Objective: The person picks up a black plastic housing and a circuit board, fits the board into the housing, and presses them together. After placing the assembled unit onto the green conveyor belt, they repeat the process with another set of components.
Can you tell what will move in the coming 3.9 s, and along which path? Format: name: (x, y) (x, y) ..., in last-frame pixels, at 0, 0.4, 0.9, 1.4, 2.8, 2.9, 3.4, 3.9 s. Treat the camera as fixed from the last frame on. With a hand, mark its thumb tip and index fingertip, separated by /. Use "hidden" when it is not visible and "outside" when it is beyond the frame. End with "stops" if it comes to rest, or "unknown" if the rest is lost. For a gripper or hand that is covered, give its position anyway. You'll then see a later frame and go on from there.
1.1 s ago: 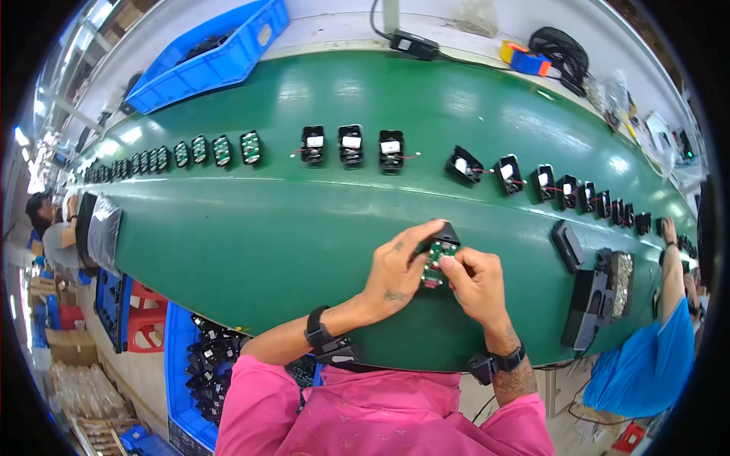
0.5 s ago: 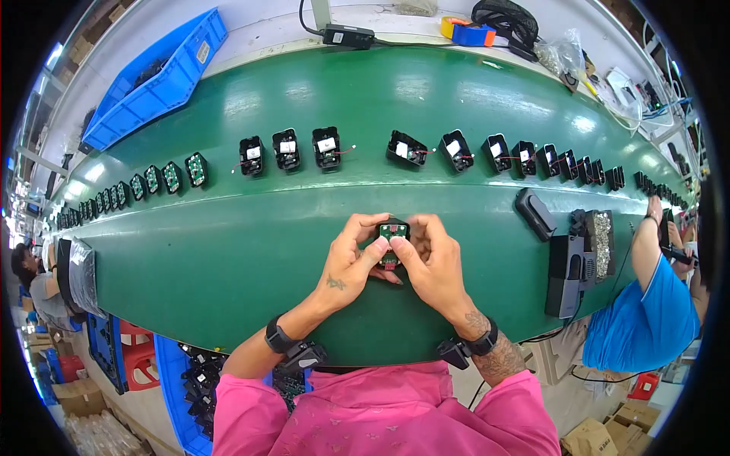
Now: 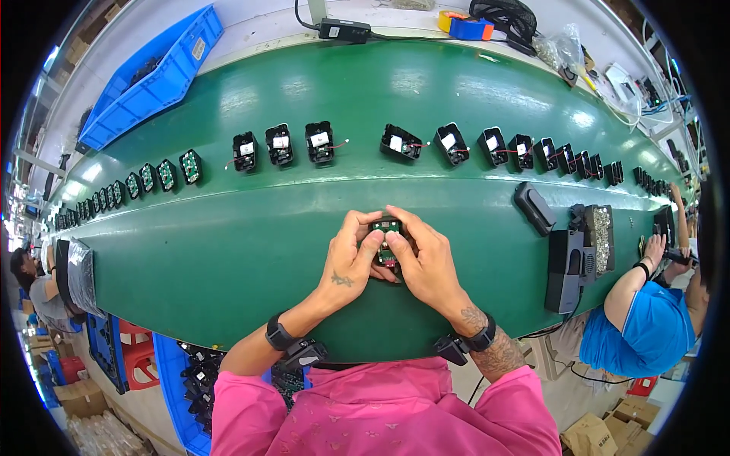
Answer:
black plastic housing: (387, 238) (391, 237) (396, 244) (377, 250) (217, 150) stops
green circuit board: (387, 243) (391, 242) hidden hidden (215, 153) stops
left hand: (378, 232)/(379, 219) (381, 232)/(382, 218) (384, 245)/(382, 224) (351, 247)/(350, 226) (311, 429)/(303, 429) (309, 412)/(296, 415) (298, 399)/(287, 407) (293, 387)/(288, 394)
right hand: (395, 237)/(391, 207) (398, 235)/(393, 209) (400, 245)/(394, 220) (381, 262)/(383, 225) (290, 366)/(297, 355) (289, 365)/(295, 347) (293, 369)/(310, 349) (287, 376)/(291, 367)

